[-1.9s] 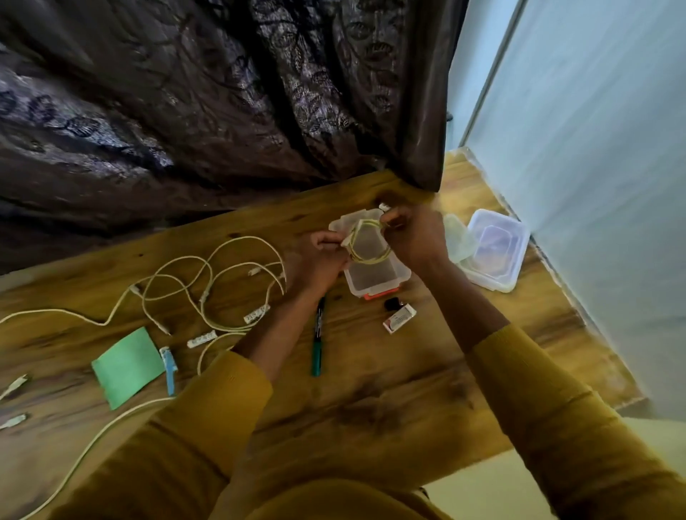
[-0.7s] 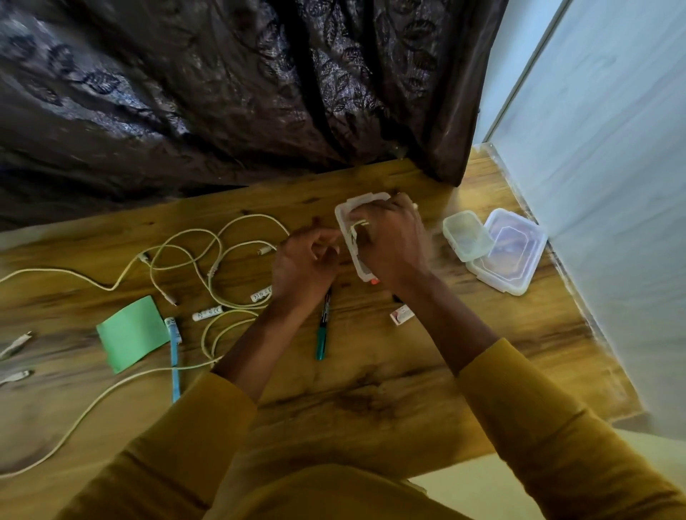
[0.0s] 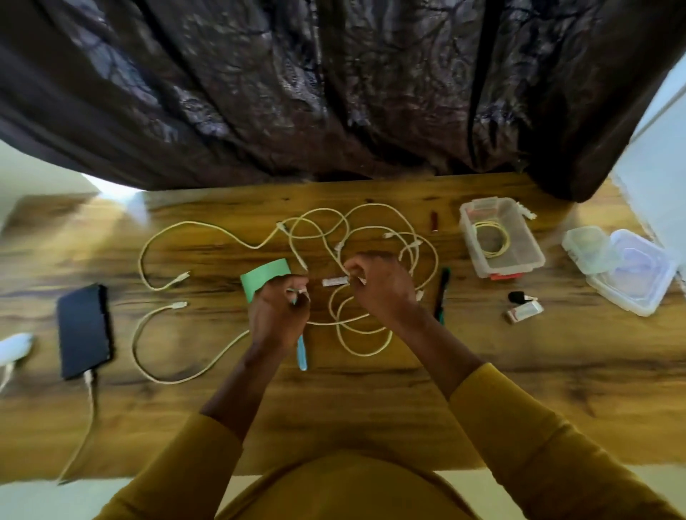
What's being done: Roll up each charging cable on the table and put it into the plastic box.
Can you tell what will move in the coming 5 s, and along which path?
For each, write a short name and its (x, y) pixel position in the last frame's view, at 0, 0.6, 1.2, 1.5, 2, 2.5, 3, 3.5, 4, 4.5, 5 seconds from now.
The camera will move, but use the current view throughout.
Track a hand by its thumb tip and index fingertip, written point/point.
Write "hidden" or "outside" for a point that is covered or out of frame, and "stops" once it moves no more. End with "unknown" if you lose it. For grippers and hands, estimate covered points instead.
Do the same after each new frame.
long pale yellow charging cable: (285, 223) (285, 223) (276, 237) (255, 250) (280, 235) (308, 228) (351, 239) (342, 240) (343, 235) (331, 233) (335, 218)
left hand: (303, 294)/(308, 283) (186, 294)/(183, 268) (217, 246)/(221, 243) (271, 280)/(286, 276) (281, 244)/(293, 214) (284, 220)/(310, 221) (335, 264)/(353, 253) (318, 253)/(331, 243) (320, 246)/(333, 232) (317, 237)/(331, 216) (310, 214)/(313, 224)
right hand: (349, 277)/(343, 266) (257, 297)/(256, 285) (256, 262)/(248, 265) (267, 246)/(245, 259) (284, 264)/(273, 265) (311, 250)/(305, 248) (361, 192)/(346, 168) (354, 205)/(340, 186) (335, 221)/(321, 226) (329, 235)/(312, 220) (334, 209)/(315, 227)

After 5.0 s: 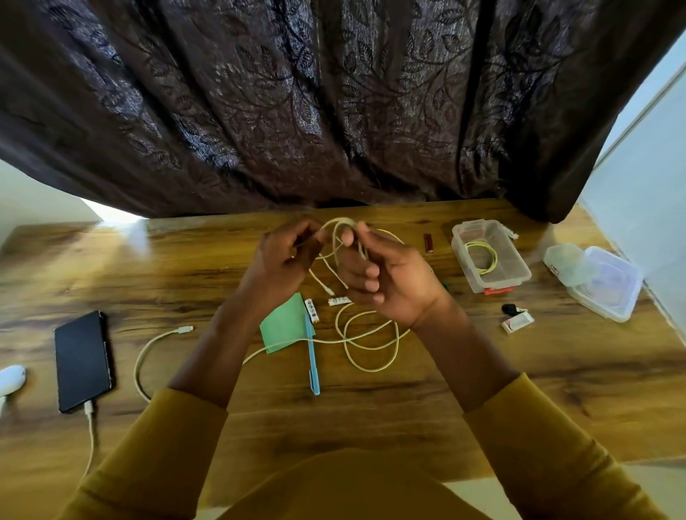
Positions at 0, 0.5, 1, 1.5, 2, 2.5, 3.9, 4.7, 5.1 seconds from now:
long pale yellow charging cable: (340, 240) (368, 221) (343, 245) (341, 240) (366, 209) (373, 195) (350, 235) (371, 227) (346, 259)
left hand: (327, 234)/(330, 243) (356, 268)/(368, 265) (337, 245)/(338, 211) (328, 214)/(338, 214) (337, 251)/(345, 248) (326, 215)/(339, 208) (341, 217)/(343, 238) (357, 274)/(366, 264) (344, 252)/(340, 246)
right hand: (352, 228)/(339, 244) (360, 210)/(350, 211) (349, 239)/(345, 252) (344, 234)/(341, 245) (388, 190)/(379, 193) (389, 189)/(375, 185) (351, 224)/(356, 247) (361, 220)/(347, 216) (347, 258)/(332, 266)

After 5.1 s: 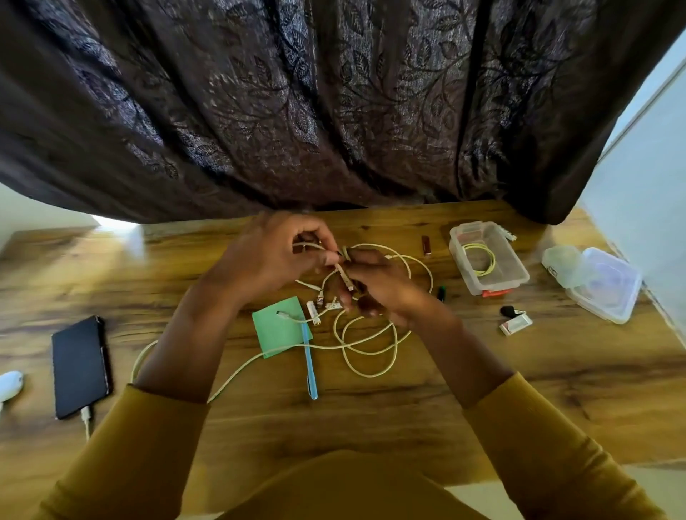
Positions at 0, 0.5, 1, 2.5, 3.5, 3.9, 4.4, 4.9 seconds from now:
long pale yellow charging cable: (342, 263) (334, 253) (355, 235) (339, 250) (315, 258) (334, 279) (327, 274) (330, 279)
left hand: (339, 257)/(336, 250) (317, 237)/(324, 236) (335, 272)/(338, 252) (309, 224)/(333, 262) (281, 222)/(287, 267) (324, 247)/(317, 293) (321, 230)/(309, 277) (317, 231)/(315, 270)
right hand: (343, 262)/(328, 270) (340, 229)/(329, 260) (360, 220)/(347, 216) (347, 240)/(337, 261) (321, 257)/(325, 251) (345, 237)/(343, 230) (333, 260)/(326, 251) (328, 259)/(322, 260)

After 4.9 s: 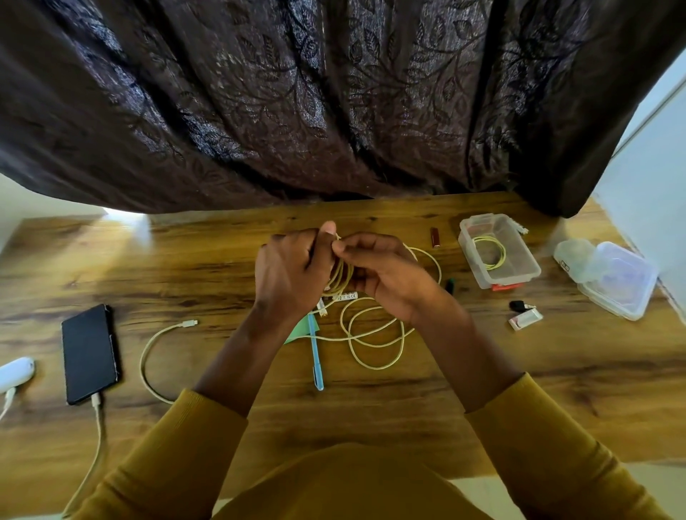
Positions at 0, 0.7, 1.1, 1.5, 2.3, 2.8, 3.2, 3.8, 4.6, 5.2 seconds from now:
long pale yellow charging cable: (339, 271) (330, 266) (335, 264) (337, 271) (342, 268) (343, 266) (339, 264) (347, 261) (389, 269) (478, 267)
left hand: (326, 222)/(324, 262) (307, 222)/(306, 265) (311, 236)/(321, 262) (305, 246)/(306, 238) (333, 265)/(326, 257) (340, 268)/(330, 256) (337, 260)/(325, 255) (340, 259)/(330, 273) (376, 261)/(369, 257) (461, 262)/(454, 255)
right hand: (336, 251)/(330, 252) (333, 259)/(326, 249) (352, 251)/(346, 237) (350, 257)/(338, 242) (356, 255)/(342, 235) (358, 252)/(345, 237) (352, 252)/(341, 236) (362, 249)/(354, 233) (392, 257)/(395, 244) (488, 257)/(496, 252)

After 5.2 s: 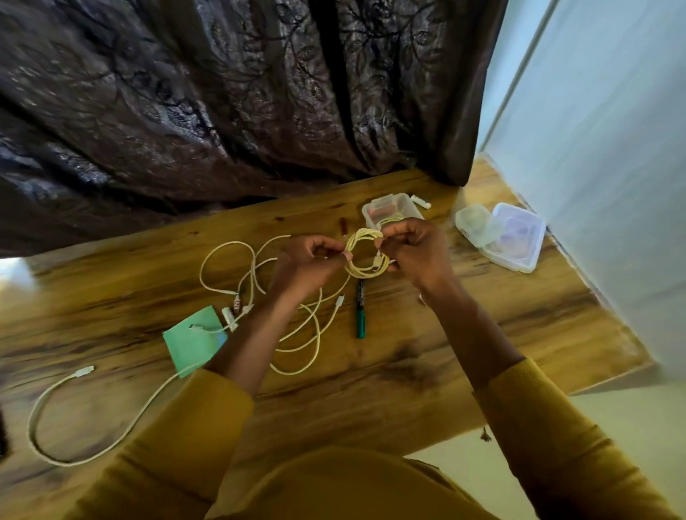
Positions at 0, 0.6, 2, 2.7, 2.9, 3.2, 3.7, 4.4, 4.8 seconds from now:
long pale yellow charging cable: (367, 253) (407, 221) hidden (399, 243) stops
pale yellow charging cable with white plugs: (257, 253) (257, 253) (257, 253) (257, 253) (257, 253) (257, 256) (250, 261) (240, 266) (236, 262)
left hand: (351, 251)/(344, 245) (391, 231)/(397, 222) (331, 267)/(337, 258) (189, 353)/(197, 344) (168, 356)/(176, 345) (166, 354)/(175, 345) (218, 270)/(206, 245) (228, 252)/(236, 242) (222, 257)/(227, 257)
right hand: (376, 241)/(381, 235) (417, 210)/(408, 203) (359, 236)/(352, 226) (211, 328)/(209, 322) (188, 333)/(195, 322) (189, 324)/(201, 318) (194, 224)/(192, 218) (190, 277)/(185, 284) (185, 265)/(169, 259)

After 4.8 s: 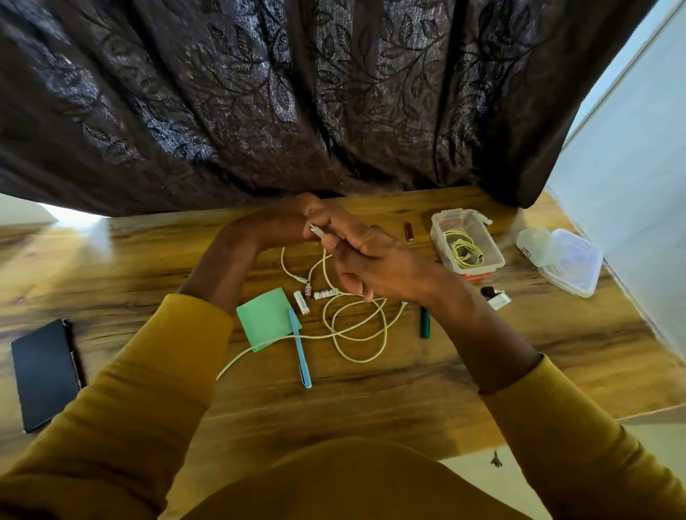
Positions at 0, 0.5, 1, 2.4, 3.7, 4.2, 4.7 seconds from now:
pale yellow charging cable with white plugs: (324, 249) (324, 234) (347, 223) (325, 237) (341, 253) (317, 246) (336, 212)
left hand: (334, 239)/(333, 241) (338, 221)/(358, 212) (344, 226)/(354, 203) (333, 234)/(323, 246) (297, 290)/(334, 275) (264, 228)/(280, 224) (255, 206)/(255, 189)
right hand: (326, 240)/(309, 232) (355, 236)/(353, 254) (370, 214)/(352, 225) (334, 274)/(350, 304) (390, 171)/(381, 179) (336, 320)/(342, 344) (357, 235)/(355, 247)

